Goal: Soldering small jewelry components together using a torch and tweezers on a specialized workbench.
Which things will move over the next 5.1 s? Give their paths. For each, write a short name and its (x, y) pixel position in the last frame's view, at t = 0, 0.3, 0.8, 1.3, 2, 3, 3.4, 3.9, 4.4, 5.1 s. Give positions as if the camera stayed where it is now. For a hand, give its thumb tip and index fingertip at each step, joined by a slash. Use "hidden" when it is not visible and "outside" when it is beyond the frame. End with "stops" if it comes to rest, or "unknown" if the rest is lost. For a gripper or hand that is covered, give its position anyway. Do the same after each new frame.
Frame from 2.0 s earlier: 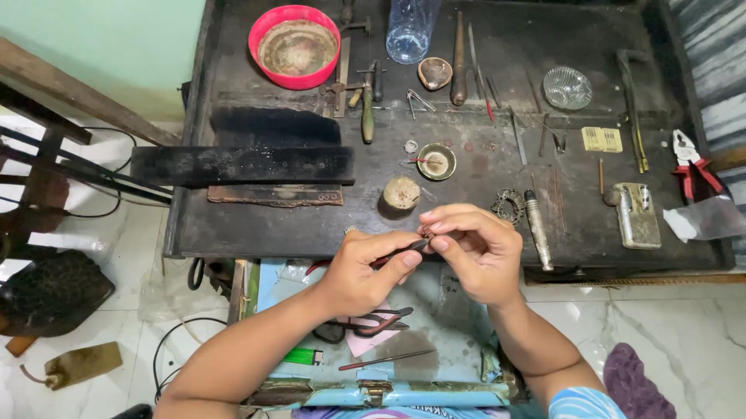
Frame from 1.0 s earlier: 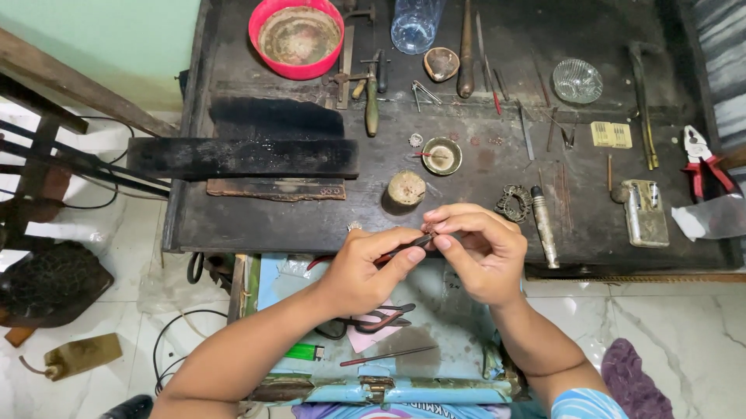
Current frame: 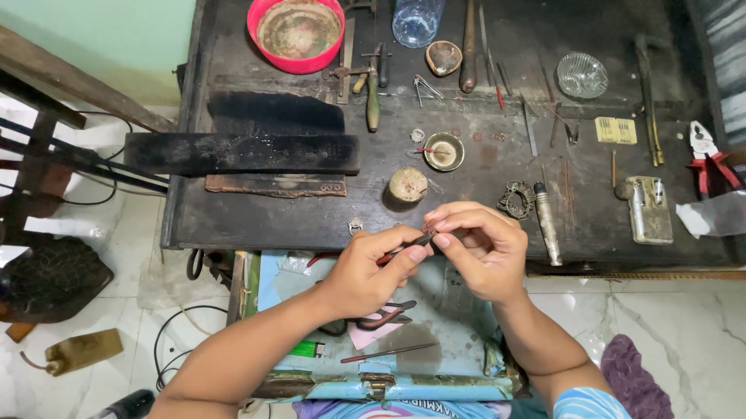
left hand: (422, 245)/(434, 254) (422, 246)/(432, 258) (422, 249)/(432, 251) (422, 254)/(426, 266) (423, 252)/(423, 269) (417, 249)/(423, 262) (420, 252)/(427, 261) (417, 252)/(423, 265) (418, 251)/(425, 258) (419, 252)/(422, 265)

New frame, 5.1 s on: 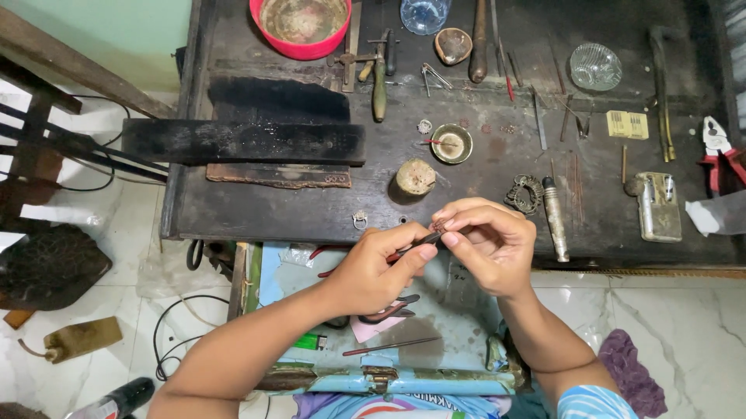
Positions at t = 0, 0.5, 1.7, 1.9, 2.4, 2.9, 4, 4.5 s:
small copper filigree ring: (439, 226) (440, 225) (440, 225) (440, 223) (439, 223) (430, 232) stops
left hand: (427, 247)/(430, 260) (428, 242)/(431, 257) (431, 245)/(430, 262) (432, 246)/(432, 270) (431, 244)/(436, 262) (422, 239)/(421, 224) (420, 238)/(426, 238) (422, 237)/(427, 239)
right hand: (443, 232)/(448, 229) (440, 231)/(447, 228) (444, 233)/(449, 226) (445, 230)/(450, 226) (449, 228)/(451, 225) (435, 238)/(441, 231) (430, 242)/(436, 237) (430, 242)/(434, 237)

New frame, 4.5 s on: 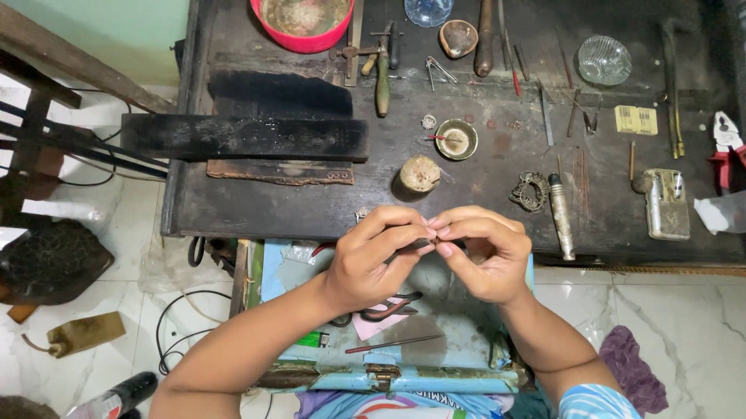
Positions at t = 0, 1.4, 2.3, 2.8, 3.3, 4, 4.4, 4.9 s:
small dark pliers with red handles: (403, 249) (406, 250) (419, 252) stops
small copper filigree ring: (434, 236) (446, 223) (445, 226) stops
left hand: (427, 237)/(432, 239) (429, 247)/(439, 243) (436, 252)/(450, 265) (434, 252)/(447, 266) stops
right hand: (435, 241)/(439, 236) (448, 230)/(452, 223) stops

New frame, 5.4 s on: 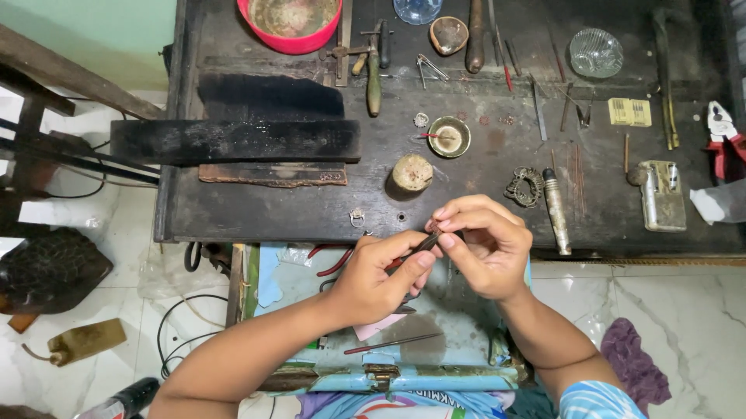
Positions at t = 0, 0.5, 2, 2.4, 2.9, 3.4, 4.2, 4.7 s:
small copper filigree ring: (435, 228) (438, 227) (436, 227) (440, 224) (437, 227) (438, 224) (471, 211) (449, 221)
left hand: (429, 251)/(434, 274) (429, 252)/(438, 271) (429, 251)/(438, 269) (430, 253)/(443, 266) (428, 250)/(438, 265) (427, 245)/(434, 262) (424, 247)/(436, 247) (420, 245)/(425, 234)
right hand: (437, 234)/(441, 229) (441, 231)/(443, 224) (439, 235)/(442, 224) (444, 231)/(447, 223) (442, 232)/(442, 224) (439, 231)/(442, 226) (478, 217)/(482, 212) (450, 231)/(457, 221)

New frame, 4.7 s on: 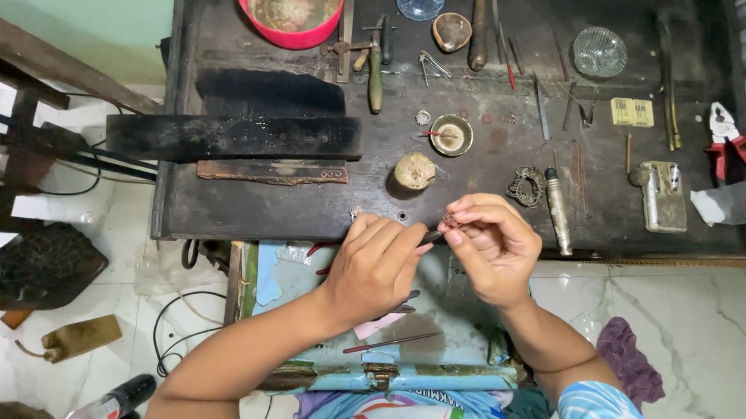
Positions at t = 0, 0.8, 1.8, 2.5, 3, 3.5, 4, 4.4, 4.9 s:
small dark pliers with red handles: (420, 242) (419, 252) (419, 255) (416, 255) (421, 249) (420, 250) (415, 259) stops
small copper filigree ring: (451, 220) (454, 221) (452, 223) (450, 223) (451, 222) (451, 222) (447, 230) (442, 236) (443, 240)
left hand: (422, 244)/(428, 233) (431, 257)/(447, 264) (431, 257)/(441, 273) (430, 254)/(426, 283) (430, 252)/(435, 248) (429, 252)/(433, 248) (432, 262)/(432, 282) stops
right hand: (453, 230)/(460, 220) (455, 228)/(464, 220) (453, 231)/(462, 223) (452, 231)/(459, 222) (454, 230)/(461, 221) (455, 231)/(461, 222) (449, 238)/(453, 232) (445, 242)/(449, 238) (445, 249)/(450, 243)

